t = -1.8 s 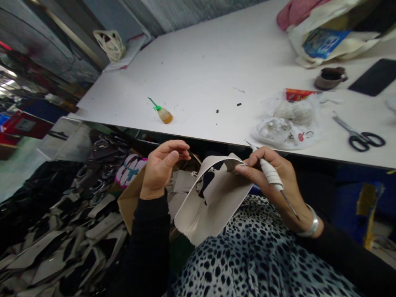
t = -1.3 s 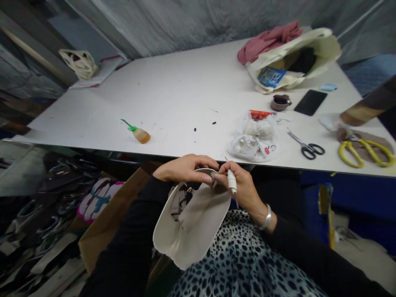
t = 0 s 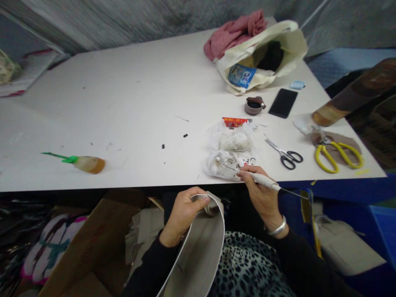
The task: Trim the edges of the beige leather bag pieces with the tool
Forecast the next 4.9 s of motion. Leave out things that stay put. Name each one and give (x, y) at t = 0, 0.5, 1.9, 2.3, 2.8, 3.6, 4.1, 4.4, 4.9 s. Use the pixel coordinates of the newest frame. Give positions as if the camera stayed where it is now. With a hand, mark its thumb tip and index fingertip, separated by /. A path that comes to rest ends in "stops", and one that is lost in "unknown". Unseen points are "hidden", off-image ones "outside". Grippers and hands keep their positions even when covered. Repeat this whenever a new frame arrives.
white-handled metal edge tool: (263, 180) (254, 184) (256, 184) (247, 184) (274, 182) (252, 182) (264, 185) (259, 186) (252, 187)
beige leather bag piece: (197, 247) (205, 243) (213, 259) (215, 260) (210, 253) (204, 254) (206, 259) (208, 261) (210, 264)
left hand: (212, 198)/(208, 202) (218, 194)/(215, 197) (233, 206)/(231, 208) (234, 210)/(233, 212) (223, 202)/(219, 204) (217, 202)/(215, 203) (222, 205)/(220, 205) (224, 207)/(222, 207) (225, 208)/(224, 208)
right hand: (242, 172)/(241, 172) (237, 176)/(235, 175) (238, 190)/(236, 197) (232, 193)/(234, 200) (253, 175)/(247, 174) (234, 177)/(233, 175) (242, 189)/(238, 198) (239, 191)/(236, 199) (234, 193)/(231, 197)

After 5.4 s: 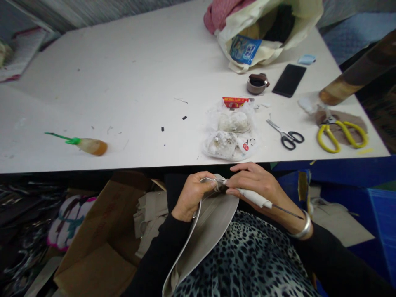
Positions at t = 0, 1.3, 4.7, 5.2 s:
white-handled metal edge tool: (254, 198) (263, 222) hidden hidden
beige leather bag piece: (203, 232) (205, 261) hidden hidden
beige leather bag piece: hidden hidden (132, 254) (136, 245)
left hand: (220, 183)/(217, 183) (220, 203)/(219, 205) (129, 247)/(136, 242) unknown
right hand: (230, 195)/(225, 193) (245, 209)/(237, 200) unknown

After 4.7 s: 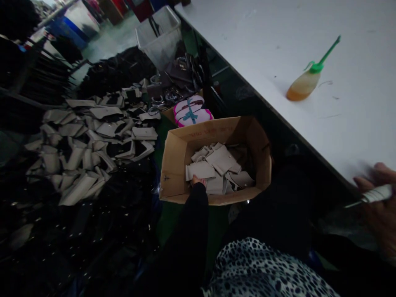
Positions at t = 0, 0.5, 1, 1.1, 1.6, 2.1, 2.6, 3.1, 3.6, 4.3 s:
white-handled metal edge tool: hidden hidden hidden (366, 187) (360, 182) outside outside hidden hidden hidden
beige leather bag piece: (200, 171) (200, 166) (200, 162) (200, 160) (222, 153) hidden hidden hidden hidden outside

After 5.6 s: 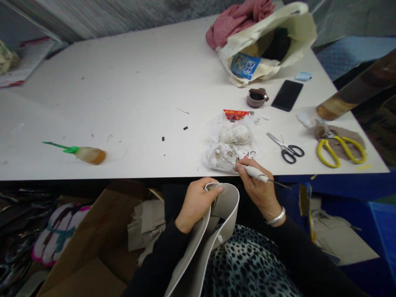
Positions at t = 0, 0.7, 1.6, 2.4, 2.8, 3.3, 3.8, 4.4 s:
white-handled metal edge tool: (255, 173) (255, 172) (248, 166) (246, 172) stops
beige leather bag piece: (204, 238) (208, 241) (214, 227) (210, 230) (209, 232) stops
right hand: (238, 167)/(236, 167) (238, 166)/(236, 165) (243, 160)/(244, 150) (241, 166)/(238, 161) (243, 165)/(238, 162) (247, 164)/(237, 162) stops

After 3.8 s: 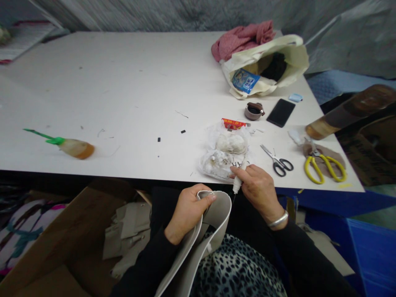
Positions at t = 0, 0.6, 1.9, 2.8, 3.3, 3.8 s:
white-handled metal edge tool: (238, 181) (238, 182) (264, 182) (254, 176) (266, 175) (252, 178)
beige leather bag piece: (198, 243) (197, 243) (197, 247) (197, 247) (197, 251) (197, 255)
left hand: (215, 196)/(213, 198) (215, 196)/(213, 198) (215, 197)/(213, 199) (216, 197)/(214, 199) (218, 200)/(216, 201) (221, 203)/(219, 204)
right hand: (242, 174)/(232, 171) (242, 174)/(232, 171) (255, 174)/(257, 157) (238, 171)/(236, 171) (243, 174)/(238, 179) (234, 180)/(231, 190)

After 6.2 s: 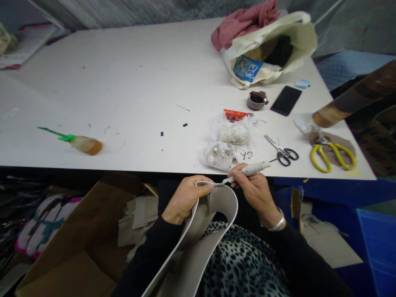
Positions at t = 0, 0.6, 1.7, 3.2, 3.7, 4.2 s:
white-handled metal edge tool: (254, 169) (256, 193) (292, 192) hidden hidden (187, 253)
beige leather bag piece: (197, 238) (197, 240) (196, 245) hidden (128, 249) outside
right hand: (233, 171)/(230, 179) (229, 193)/(227, 192) (264, 175)/(258, 169) unknown

